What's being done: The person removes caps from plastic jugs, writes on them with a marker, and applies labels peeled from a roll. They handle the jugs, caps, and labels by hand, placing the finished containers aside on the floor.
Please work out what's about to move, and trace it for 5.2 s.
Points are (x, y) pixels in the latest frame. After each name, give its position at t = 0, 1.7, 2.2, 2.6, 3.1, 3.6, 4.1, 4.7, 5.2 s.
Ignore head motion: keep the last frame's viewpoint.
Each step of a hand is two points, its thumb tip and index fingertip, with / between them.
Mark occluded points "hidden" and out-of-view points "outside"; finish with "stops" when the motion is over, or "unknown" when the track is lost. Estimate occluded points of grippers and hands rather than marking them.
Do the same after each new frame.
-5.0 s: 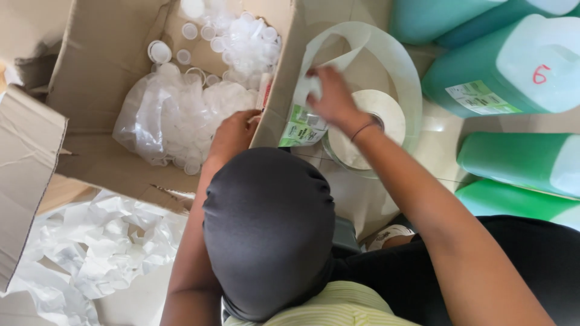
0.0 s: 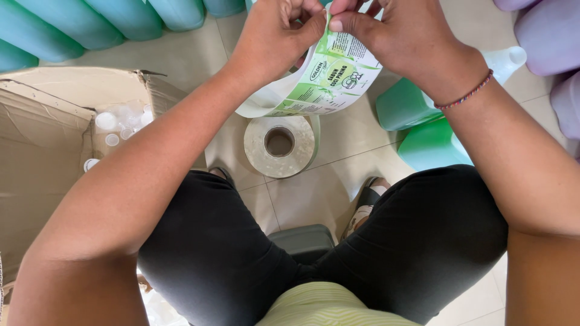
white backing strip of the label roll: (285, 95) (283, 93) (272, 79) (263, 125) (213, 97) stops
green and white product label: (343, 71) (349, 66) (415, 96) (462, 117) (514, 141) (475, 179) (454, 180) stops
left hand: (328, 17)/(327, 29) (331, 16)/(329, 27) (278, 50)/(272, 42) (251, 132)/(253, 125) (389, 143)/(412, 109) (454, 165)/(451, 159) (437, 166)/(432, 161) (436, 162)/(428, 157) (437, 162)/(429, 157)

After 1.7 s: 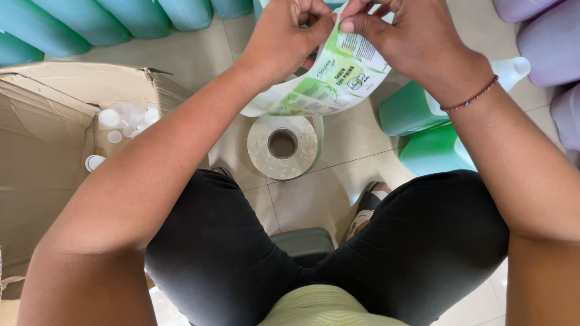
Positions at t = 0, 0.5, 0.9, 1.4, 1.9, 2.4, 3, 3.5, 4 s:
white backing strip of the label roll: (285, 95) (275, 81) (266, 126) (216, 99) stops
green and white product label: (352, 68) (418, 98) (466, 119) (518, 143) (479, 181) (458, 182) stops
left hand: (334, 18)/(331, 29) (281, 52)/(275, 45) (254, 134)/(256, 127) (392, 145)/(415, 111) (457, 167)/(455, 162) (441, 168)/(435, 163) (439, 164)/(432, 159) (441, 164)/(432, 159) (444, 163)/(432, 160)

